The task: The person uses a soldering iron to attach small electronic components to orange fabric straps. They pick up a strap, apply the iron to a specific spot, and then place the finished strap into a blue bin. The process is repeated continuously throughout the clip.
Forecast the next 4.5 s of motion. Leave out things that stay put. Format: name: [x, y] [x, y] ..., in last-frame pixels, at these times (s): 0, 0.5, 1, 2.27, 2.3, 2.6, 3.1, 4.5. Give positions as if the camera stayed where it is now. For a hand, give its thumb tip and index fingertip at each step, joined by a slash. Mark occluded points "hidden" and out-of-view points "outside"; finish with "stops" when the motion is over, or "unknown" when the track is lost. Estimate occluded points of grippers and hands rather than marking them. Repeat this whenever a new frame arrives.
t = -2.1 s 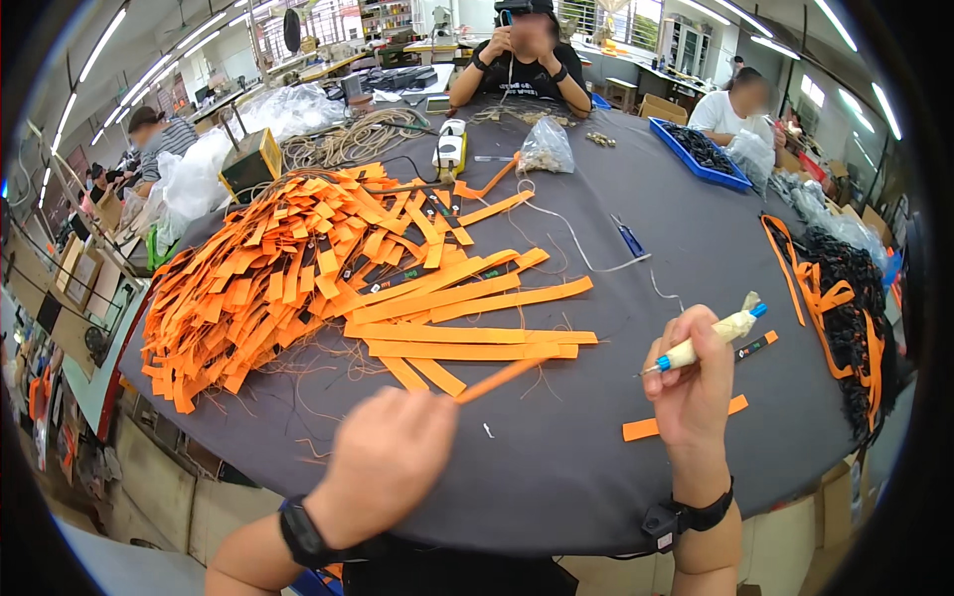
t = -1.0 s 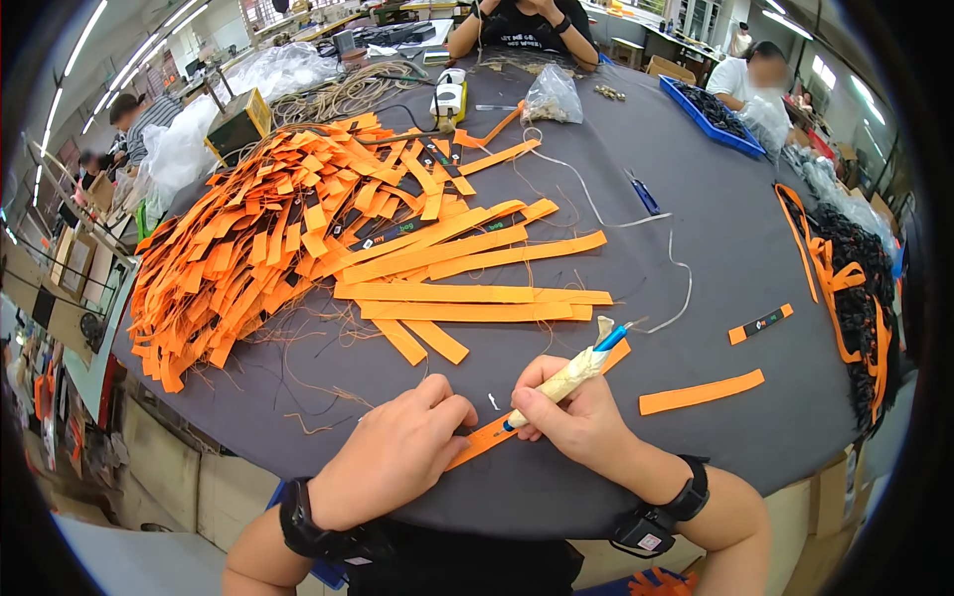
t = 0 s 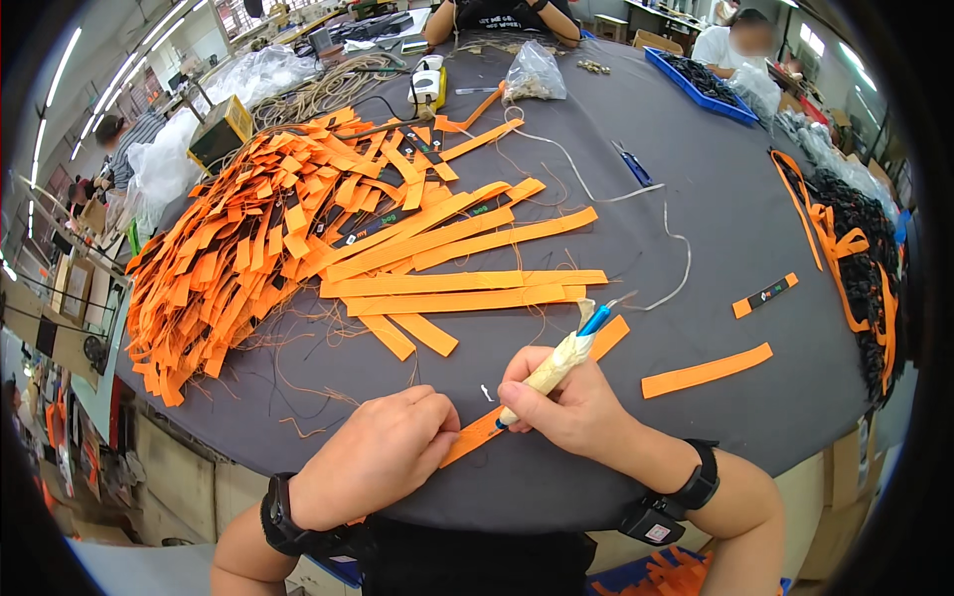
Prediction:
left hand: [450, 437]/[447, 430] [464, 432]/[455, 424] [467, 428]/[456, 420] [457, 433]/[449, 424] [456, 432]/[448, 424] [459, 431]/[450, 423] [461, 429]/[453, 421] [450, 437]/[454, 416]

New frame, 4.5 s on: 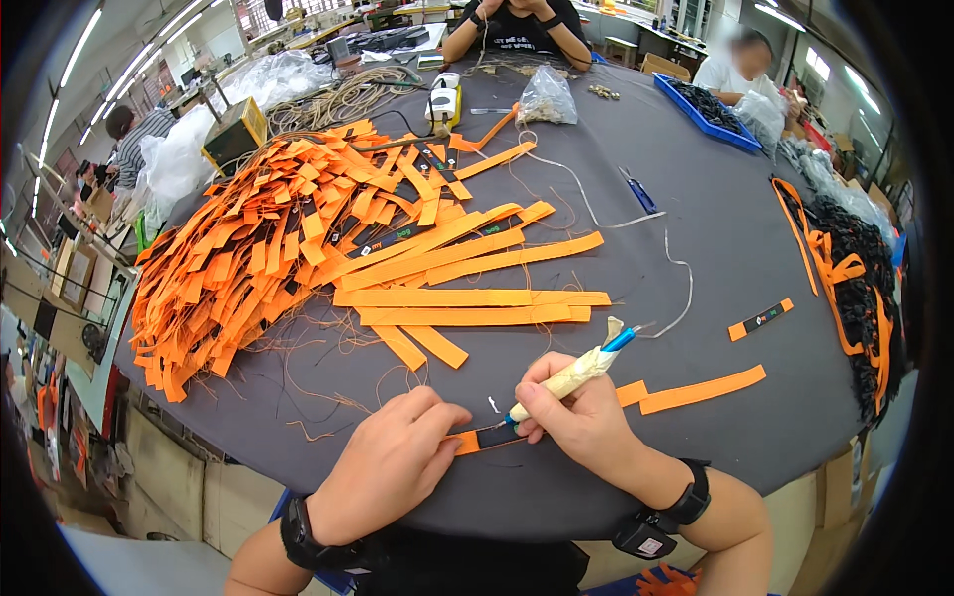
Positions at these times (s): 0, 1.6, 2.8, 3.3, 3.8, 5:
tape-wrapped soldering iron: [569, 377] [555, 394] [563, 381] [756, 288] [876, 339] [694, 331]
orange strap with black label: [544, 425] [537, 425] [538, 425] [537, 419] [594, 411] [692, 387]
orange strap with black label: [432, 298] [432, 298] [432, 298] [432, 298] [432, 298] [452, 434]
left hand: [455, 445]/[461, 425] [466, 443]/[463, 433] [425, 403]/[424, 398] [472, 450]/[465, 426] [616, 423]/[610, 406] [454, 448]/[466, 421]
right hand: [519, 390]/[521, 400] [498, 416]/[509, 417] [514, 393]/[517, 399] [771, 251]/[743, 278] [896, 309]/[877, 339] [674, 322]/[651, 344]

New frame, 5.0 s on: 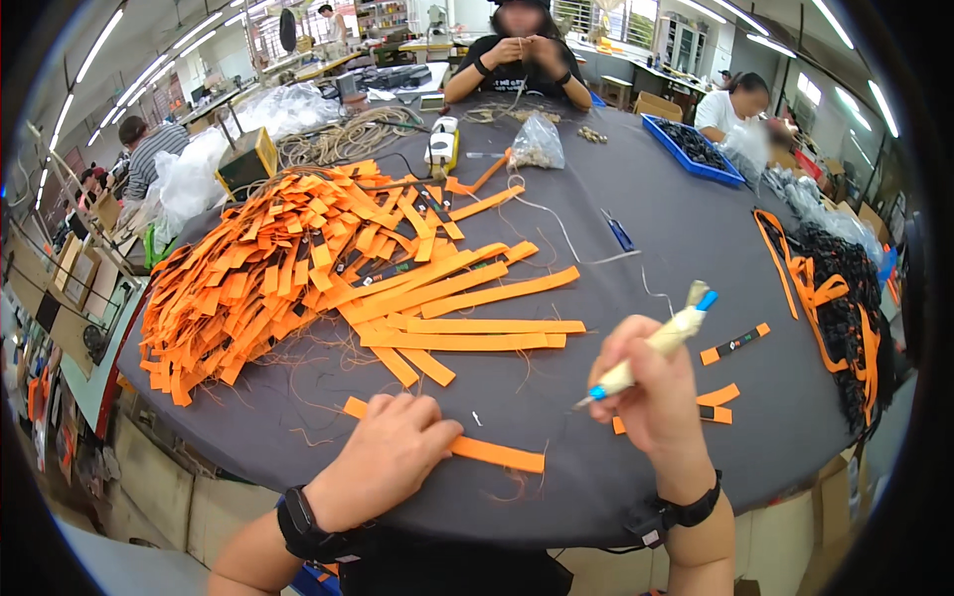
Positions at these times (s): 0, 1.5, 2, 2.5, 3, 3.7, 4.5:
tape-wrapped soldering iron: [650, 349] [568, 400] [565, 401] [566, 402] [564, 405] [600, 376] [546, 375]
orange strap with black label: [441, 441] [449, 441] [448, 441] [447, 441] [446, 443] [442, 441] [469, 440]
left hand: [443, 456]/[454, 431] [475, 441]/[477, 436] [476, 443]/[477, 437] [475, 445]/[476, 440] [476, 444]/[475, 439] [352, 458]/[354, 428] [404, 489]/[403, 480]
right hand: [631, 341]/[613, 361] [518, 411]/[526, 418] [516, 414]/[524, 419] [518, 415]/[526, 422] [517, 418]/[525, 425] [559, 383]/[558, 392] [505, 380]/[504, 394]

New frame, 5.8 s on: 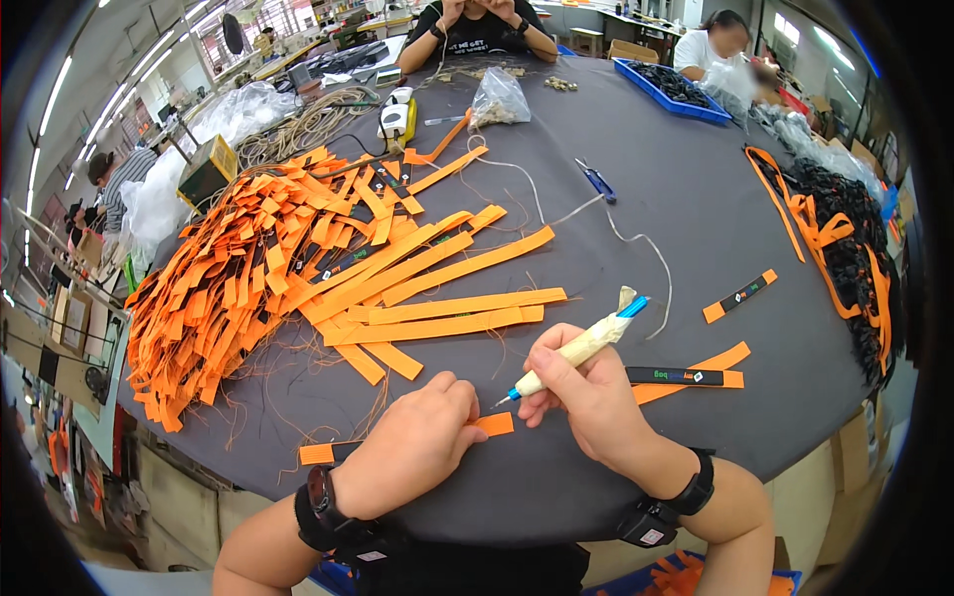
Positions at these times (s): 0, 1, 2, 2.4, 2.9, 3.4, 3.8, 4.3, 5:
tape-wrapped soldering iron: [577, 349] [539, 385] [540, 385] [542, 379] [540, 381] [591, 347] [566, 368] [556, 377] [549, 380]
left hand: [484, 432]/[465, 418] [455, 418]/[448, 416] [459, 414]/[453, 415] [459, 408]/[452, 411] [458, 405]/[451, 410] [471, 437]/[465, 416] [470, 433]/[463, 420] [471, 422]/[462, 421] [470, 417]/[461, 417]
right hand: [538, 348]/[535, 363] [482, 406]/[494, 406] [482, 406]/[493, 407] [488, 396]/[496, 399] [484, 400]/[492, 402] [548, 346]/[543, 362] [519, 373]/[519, 386] [503, 394]/[510, 400] [495, 400]/[505, 404]

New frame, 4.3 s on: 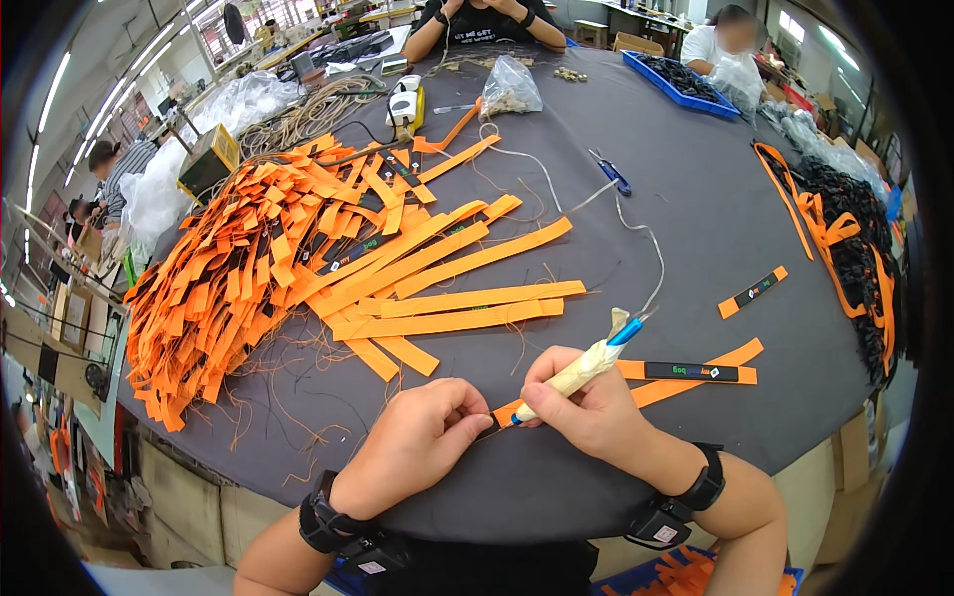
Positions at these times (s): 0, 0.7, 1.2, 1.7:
tape-wrapped soldering iron: [575, 372] [568, 375] [566, 375] [586, 353]
orange strap with black label: [432, 446] [434, 448] [432, 449] [422, 415]
left hand: [487, 420]/[477, 419] [486, 415]/[476, 414] [485, 413]/[476, 415] [460, 386]/[455, 391]
right hand: [522, 391]/[528, 397] [513, 397]/[523, 401] [512, 397]/[522, 400] [536, 366]/[537, 377]

